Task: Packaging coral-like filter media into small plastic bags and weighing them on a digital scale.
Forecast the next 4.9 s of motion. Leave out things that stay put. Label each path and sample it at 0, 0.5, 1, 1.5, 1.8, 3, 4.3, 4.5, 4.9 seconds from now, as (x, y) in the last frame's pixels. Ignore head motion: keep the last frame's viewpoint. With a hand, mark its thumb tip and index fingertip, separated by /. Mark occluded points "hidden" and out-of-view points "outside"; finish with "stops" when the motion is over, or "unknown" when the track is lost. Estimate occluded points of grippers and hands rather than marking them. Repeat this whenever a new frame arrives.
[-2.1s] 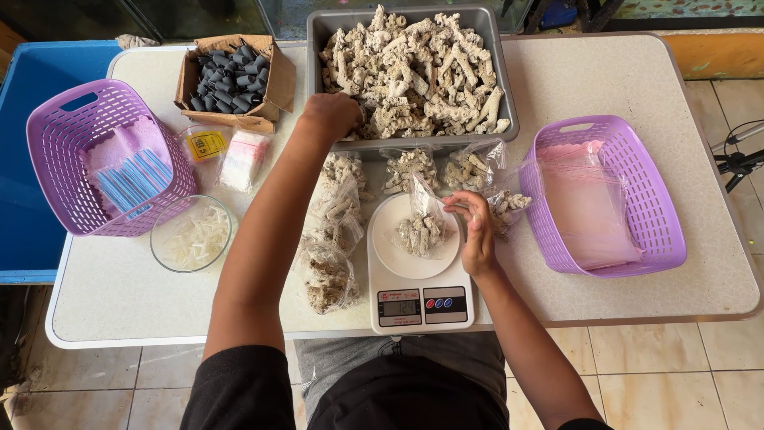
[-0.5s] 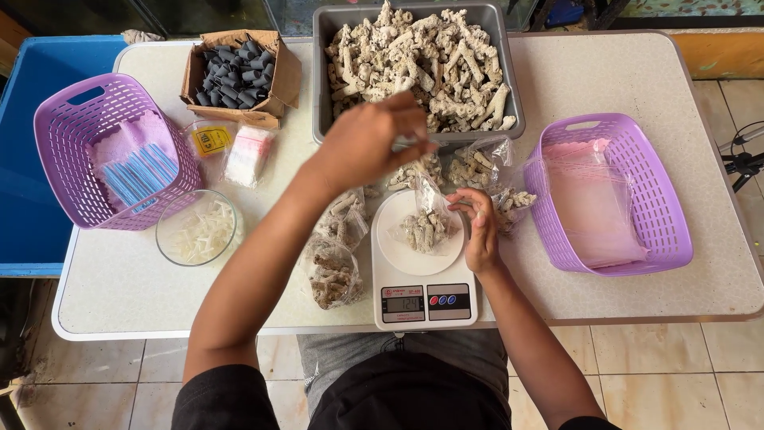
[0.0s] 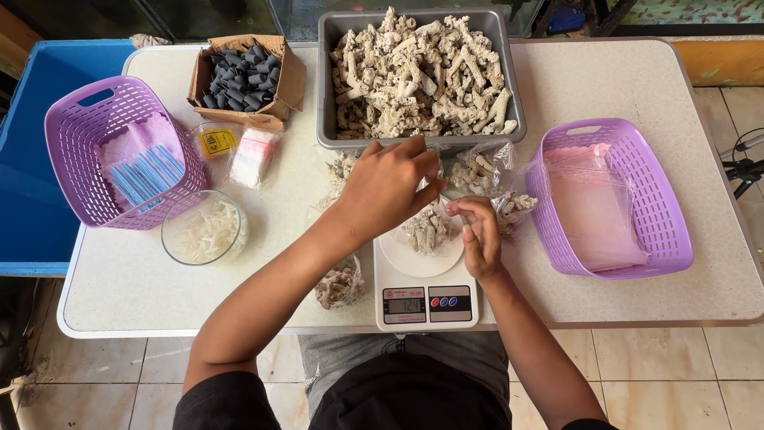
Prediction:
clear zip bag partly filled with coral: (427, 225) (426, 228) (431, 233) (446, 240) (447, 240) (431, 223) stops
left hand: (436, 184)/(426, 181) (442, 188)/(432, 189) (451, 207)/(440, 205) (442, 220)/(440, 211) (435, 211)/(435, 210) (404, 205)/(403, 212) (422, 224)/(417, 223) (418, 219)/(413, 218) (416, 212)/(414, 210)
right hand: (467, 230)/(459, 204) (454, 225)/(437, 224) (466, 221)/(457, 229) (472, 223)/(461, 233) (471, 225)/(462, 234) (479, 214)/(471, 226) (468, 215)/(454, 224) (471, 214)/(460, 227) (468, 215)/(460, 231)

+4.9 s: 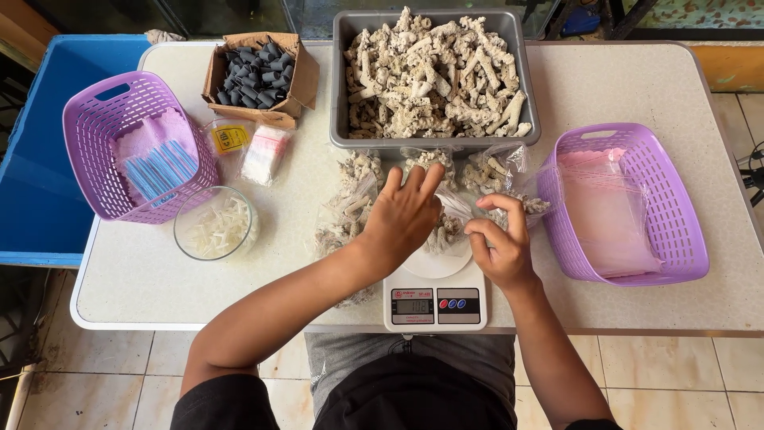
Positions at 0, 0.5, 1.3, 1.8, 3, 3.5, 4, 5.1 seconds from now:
clear zip bag partly filled with coral: (444, 227) (450, 227) (440, 224) (438, 225) (442, 222) (442, 222) (442, 224) (458, 235)
left hand: (425, 213)/(423, 211) (440, 230)/(440, 236) (420, 191)/(431, 196) (355, 107)/(366, 92) (385, 69)/(372, 67) (385, 58)/(370, 60) (470, 166)/(457, 157) (455, 221)/(445, 213)
right hand: (478, 218)/(469, 233) (478, 218)/(470, 235) (493, 215)/(482, 217) (482, 223)/(479, 215) stops

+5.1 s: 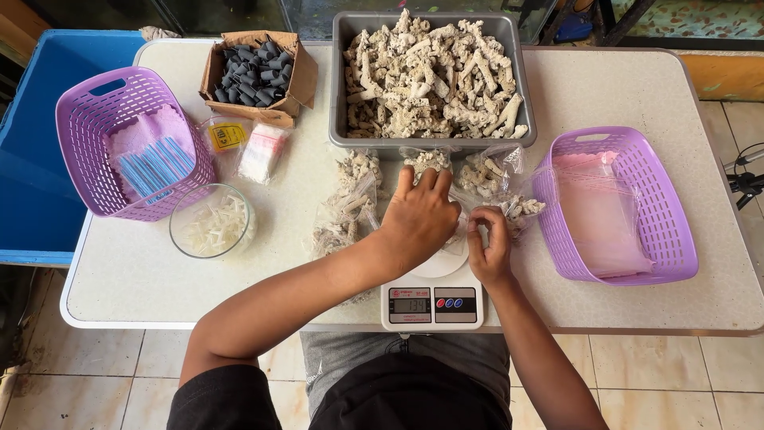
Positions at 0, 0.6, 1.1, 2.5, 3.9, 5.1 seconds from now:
clear zip bag partly filled with coral: (454, 236) (456, 231) (454, 236) (438, 227) stops
left hand: (451, 223)/(442, 215) (447, 232)/(443, 234) (441, 228)/(443, 236) (322, 150)/(309, 152) (324, 165)/(327, 168) (327, 168)/(330, 174)
right hand: (474, 223)/(473, 214) (474, 224)/(473, 216) (472, 224)/(472, 217) (489, 201)/(492, 196) (479, 91)/(483, 85) (475, 104)/(494, 125)

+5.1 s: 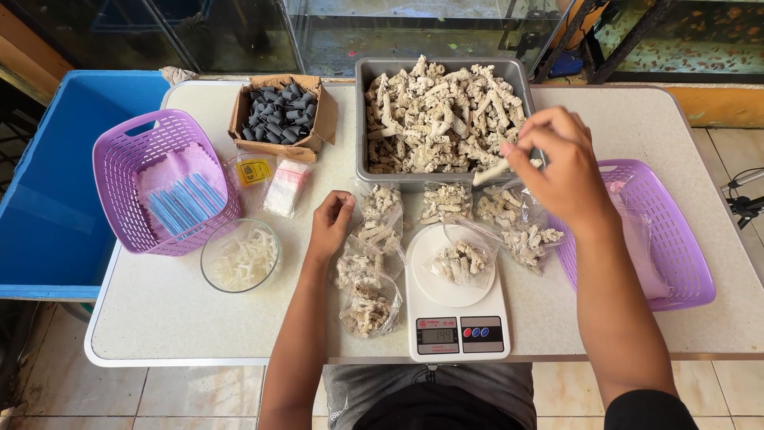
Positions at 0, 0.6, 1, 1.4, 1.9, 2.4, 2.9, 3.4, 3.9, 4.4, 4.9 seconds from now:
smooth cream coral stick: (493, 172) (473, 249) (467, 251) (470, 253) hidden hidden hidden hidden hidden hidden hidden
short cream coral piece: hidden hidden hidden hidden hidden hidden hidden hidden hidden (494, 136) (497, 185)
right hand: (505, 144)/(522, 162) (474, 237)/(497, 255) (471, 244)/(491, 253) (476, 247)/(486, 242) (515, 211)/(522, 197) (525, 209)/(534, 196) (513, 198)/(515, 189) (508, 146)/(512, 132) (494, 144)/(498, 135) (491, 136)/(501, 126) (506, 185)/(504, 180)

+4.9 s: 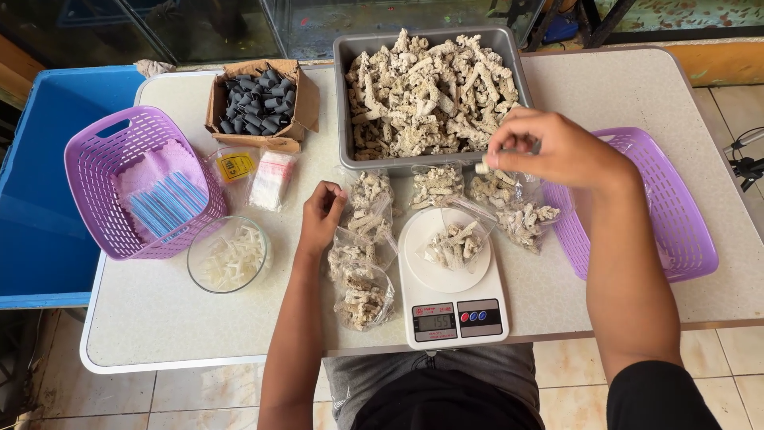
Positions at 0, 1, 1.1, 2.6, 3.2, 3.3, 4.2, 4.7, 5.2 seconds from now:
right hand: (493, 166)/(491, 161) (470, 249)/(462, 236) (471, 244)/(464, 231) (490, 115)/(491, 106) (476, 111)/(481, 106) (475, 110)/(479, 106) (481, 82)/(487, 88) (494, 82)/(495, 92) (495, 72)/(498, 76)

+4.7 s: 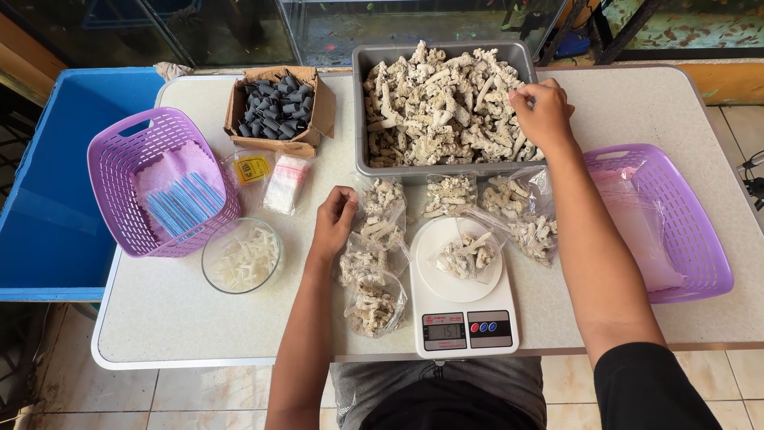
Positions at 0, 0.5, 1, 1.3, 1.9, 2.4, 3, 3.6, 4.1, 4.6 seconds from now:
long knobbly coral branch: hidden hidden hidden (529, 66) (496, 210) (475, 244) (469, 243) stops
right hand: (511, 94)/(512, 104) (512, 84)/(516, 88) (506, 81)/(512, 88) (528, 62)/(536, 81) (502, 180)/(516, 192) (472, 226)/(489, 234) (470, 235)/(479, 235) (475, 251)/(478, 234) (479, 258)/(480, 238) (488, 246)/(481, 231)

